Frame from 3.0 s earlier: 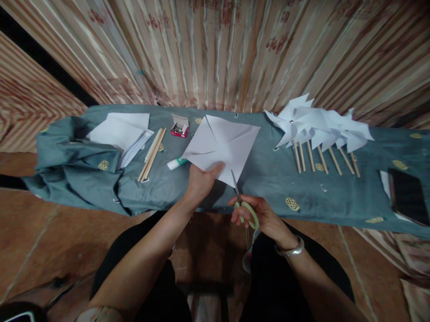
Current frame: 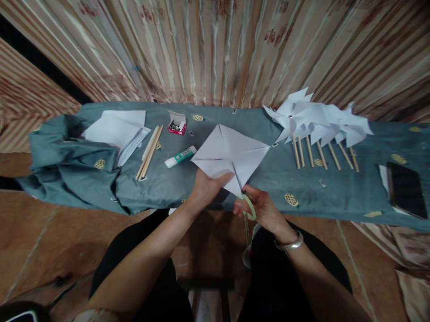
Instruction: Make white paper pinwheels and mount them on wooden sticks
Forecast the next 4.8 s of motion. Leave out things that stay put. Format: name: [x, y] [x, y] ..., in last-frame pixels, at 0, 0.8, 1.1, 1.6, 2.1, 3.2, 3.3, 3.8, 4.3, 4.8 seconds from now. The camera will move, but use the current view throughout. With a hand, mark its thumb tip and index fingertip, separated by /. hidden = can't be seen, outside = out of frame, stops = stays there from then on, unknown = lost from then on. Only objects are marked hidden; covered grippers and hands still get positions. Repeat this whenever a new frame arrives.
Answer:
square white paper with diagonal cuts: [230, 158] [230, 158] [231, 159] [231, 159] [218, 149] [233, 166] stops
green-handled scissors: [243, 193] [242, 192] [243, 193] [243, 193] [247, 198] [293, 177] stops
left hand: [233, 173]/[226, 163] [232, 173]/[225, 162] [233, 173]/[226, 163] [233, 174]/[227, 162] [223, 162]/[214, 153] [230, 182]/[236, 169] [232, 185]/[235, 170] [232, 187]/[233, 170] [229, 189]/[229, 171] [213, 191]/[213, 171]
right hand: [230, 204]/[236, 199] [230, 203]/[232, 196] [231, 202]/[234, 198] [231, 202]/[238, 200] [240, 212]/[240, 202] [293, 183]/[298, 180] [292, 185]/[296, 187] [238, 164]/[239, 156] [247, 161]/[244, 156] [262, 162]/[259, 156]

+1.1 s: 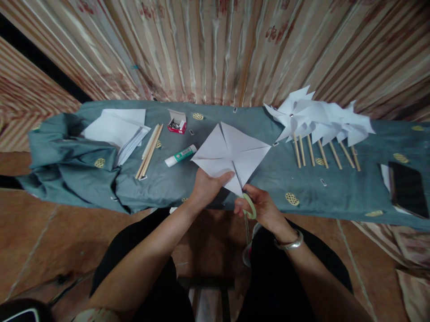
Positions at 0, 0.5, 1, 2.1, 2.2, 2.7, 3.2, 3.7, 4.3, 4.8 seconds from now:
square white paper with diagonal cuts: [231, 157] [231, 158] [218, 147] [233, 165] stops
green-handled scissors: [243, 192] [244, 193] [247, 197] [295, 176] stops
left hand: [233, 172]/[226, 162] [234, 173]/[227, 161] [223, 161]/[214, 151] [231, 181]/[236, 168] [232, 185]/[235, 169] [232, 187]/[233, 169] [229, 188]/[229, 170] [213, 190]/[213, 170] [205, 194]/[205, 174] [190, 174]/[192, 169]
right hand: [231, 201]/[234, 197] [231, 201]/[239, 199] [240, 211]/[241, 201] [293, 182]/[299, 179] [292, 184]/[297, 186] [238, 163]/[239, 155] [247, 160]/[245, 155] [262, 161]/[259, 155] [266, 163]/[259, 155] [259, 157]/[254, 149]

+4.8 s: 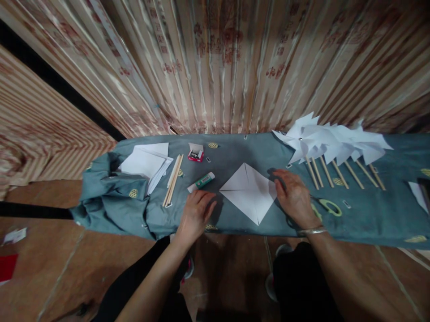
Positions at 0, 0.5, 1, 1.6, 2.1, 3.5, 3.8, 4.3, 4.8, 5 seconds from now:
green and white glue stick: [202, 182] [202, 182] [204, 181] [207, 182] [237, 190] [269, 178] [274, 177] [277, 179] [278, 182] [281, 181]
white glue stick cap: [191, 188] [191, 188] [194, 189] [196, 190] [225, 197] hidden [198, 183] stops
left hand: [213, 201]/[215, 196] [187, 191]/[189, 191] [204, 190]/[206, 185] [203, 189]/[203, 183] [233, 198]/[232, 190] [211, 187]/[212, 176] [240, 201]/[245, 190] [257, 210]/[256, 194] stops
right hand: [277, 181]/[270, 173] [267, 183]/[261, 176] [264, 185]/[258, 180] [258, 183]/[252, 178] [238, 190]/[235, 189] [272, 172]/[269, 176] [275, 174]/[271, 177] [278, 176]/[273, 178] [279, 178]/[275, 181] [282, 177]/[277, 180]

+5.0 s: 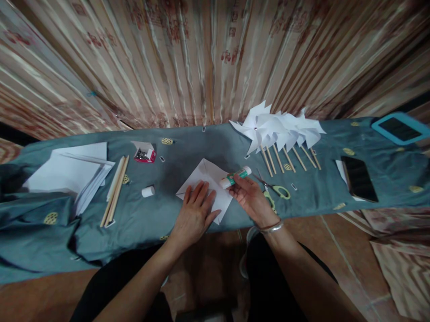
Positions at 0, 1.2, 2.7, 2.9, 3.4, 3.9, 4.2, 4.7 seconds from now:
green and white glue stick: [236, 177] [239, 177] [224, 179] [227, 178] [228, 179] [231, 176] [231, 176] [233, 173]
left hand: [218, 211]/[215, 194] [219, 213]/[219, 195] [217, 220]/[213, 198] [217, 217]/[213, 196] [217, 212]/[216, 193] stops
right hand: [233, 175]/[232, 178] [233, 178]/[232, 179] [218, 182]/[221, 182] [221, 182]/[223, 184] [218, 184]/[223, 184] [219, 179]/[225, 184] [220, 178]/[224, 183] [229, 170]/[229, 175]

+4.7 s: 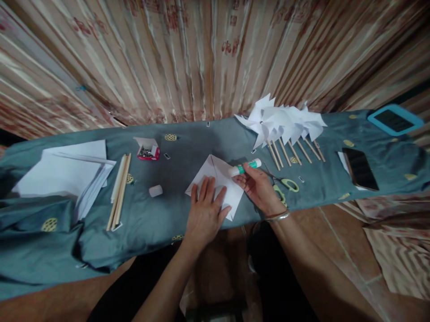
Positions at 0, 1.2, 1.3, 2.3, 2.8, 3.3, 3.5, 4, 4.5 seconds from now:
green and white glue stick: [245, 167] [235, 174] [235, 173] [230, 174] [230, 174] [228, 174] stops
right hand: [242, 164]/[240, 170] [223, 180]/[228, 178] [223, 180]/[227, 178] [219, 181]/[227, 180] [219, 181]/[226, 180] [218, 181]/[226, 180] stops

